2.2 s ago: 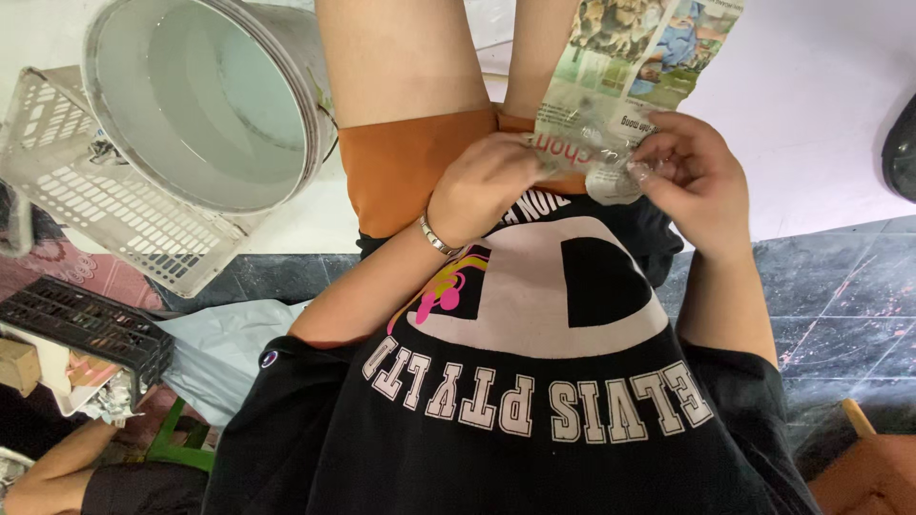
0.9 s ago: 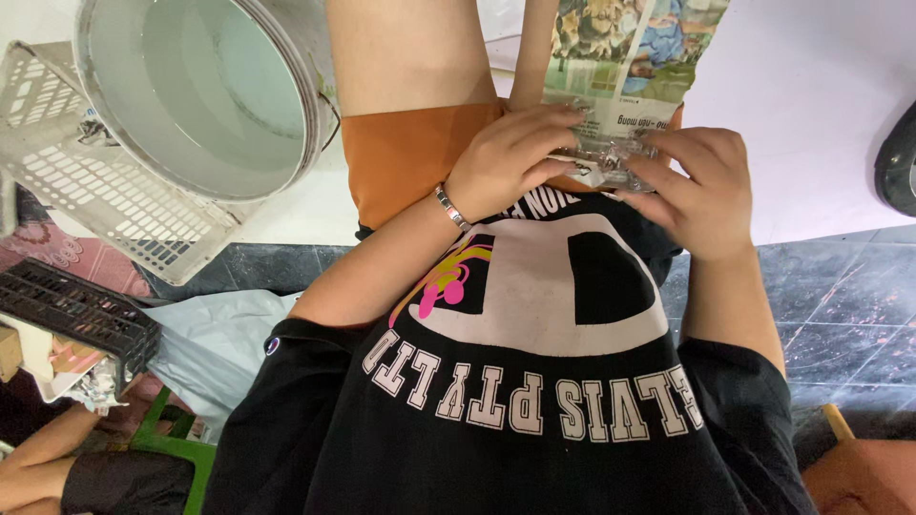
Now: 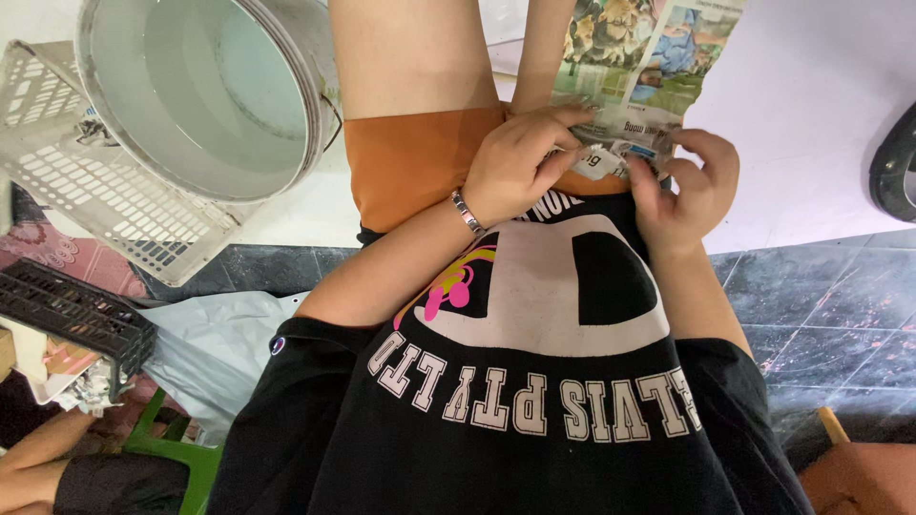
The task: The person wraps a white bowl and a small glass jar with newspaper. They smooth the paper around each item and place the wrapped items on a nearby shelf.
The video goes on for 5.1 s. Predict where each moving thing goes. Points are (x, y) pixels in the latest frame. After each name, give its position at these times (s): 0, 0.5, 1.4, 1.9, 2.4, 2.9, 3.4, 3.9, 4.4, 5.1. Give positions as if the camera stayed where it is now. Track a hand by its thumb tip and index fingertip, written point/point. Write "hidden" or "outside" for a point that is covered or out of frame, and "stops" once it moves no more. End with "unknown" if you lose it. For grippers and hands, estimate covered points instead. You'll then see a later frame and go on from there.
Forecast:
left hand: (579, 151)/(564, 146) (586, 115)/(574, 111) (573, 189)/(595, 149) (570, 168)/(595, 144) (567, 186)/(594, 140) (567, 181)/(594, 131) (567, 171)/(593, 140) (569, 180)/(593, 163) (571, 178)/(596, 137) (582, 157)/(604, 110)
right hand: (627, 157)/(667, 161) (592, 179)/(622, 138) (680, 134)/(683, 113) (663, 120)/(669, 119) (704, 112)/(703, 110) (626, 189)/(639, 175) (598, 186)/(626, 144) (597, 189)/(628, 154) (605, 178)/(636, 148) (668, 101)/(645, 119)

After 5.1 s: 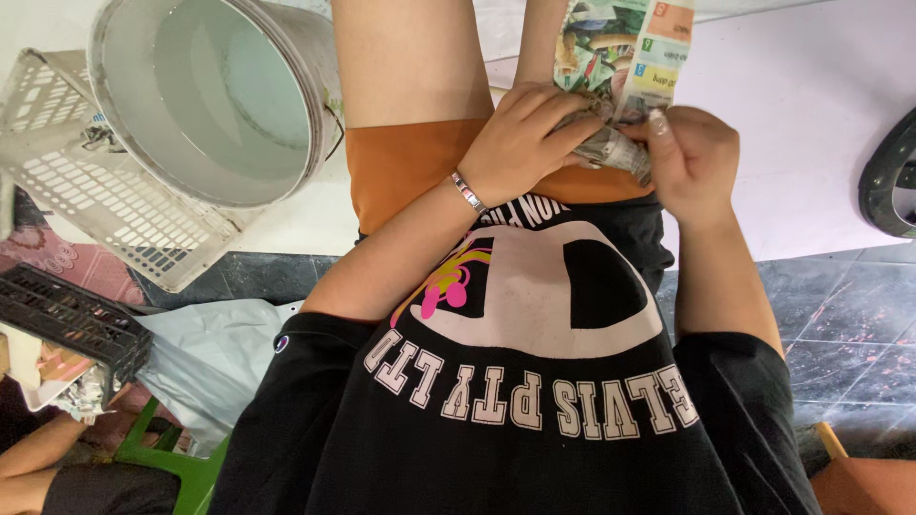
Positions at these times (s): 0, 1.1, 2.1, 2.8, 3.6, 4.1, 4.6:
newspaper sheet: (620, 86) (619, 90) (607, 78) (614, 73) (581, 65) (537, 144) (566, 163)
left hand: (579, 163)/(599, 118) (586, 160)/(589, 118) (585, 130)/(587, 93) (591, 96)/(589, 73) (579, 101)/(549, 34) (603, 160)/(588, 150) (614, 210)/(601, 166)
right hand: (661, 110)/(639, 127) (677, 130)/(697, 113) (609, 155)/(636, 127) (640, 77)/(644, 66) (636, 59)/(637, 77) (580, 143)/(559, 123) (600, 156)/(579, 155)

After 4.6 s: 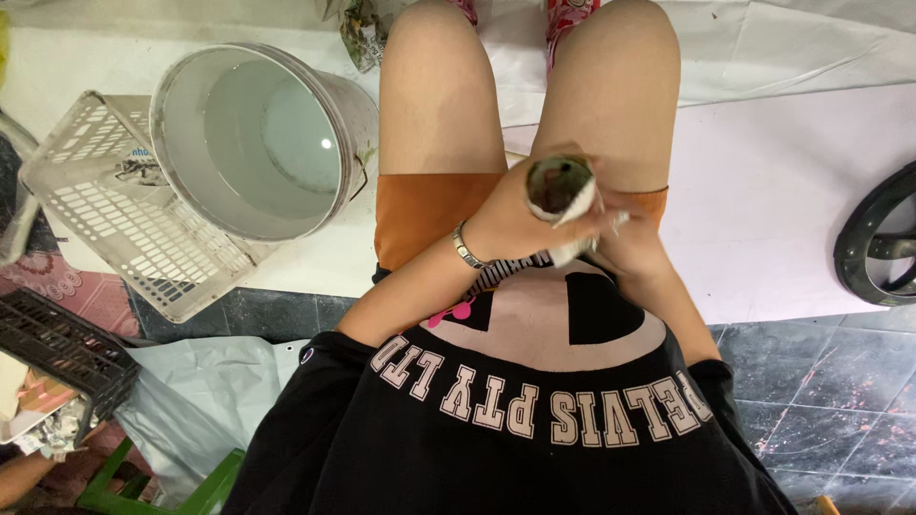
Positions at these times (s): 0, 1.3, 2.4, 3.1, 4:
newspaper sheet: (564, 203) (569, 195) (562, 236) (564, 230) (551, 234)
left hand: (605, 235)/(594, 200) (590, 203)/(588, 168) (586, 201)/(587, 215) (584, 214)/(582, 229) (582, 260)/(575, 252)
right hand: (592, 202)/(575, 201) (539, 206)/(555, 181) (545, 276)/(540, 255) (521, 272)/(531, 262) (515, 268)/(520, 264)

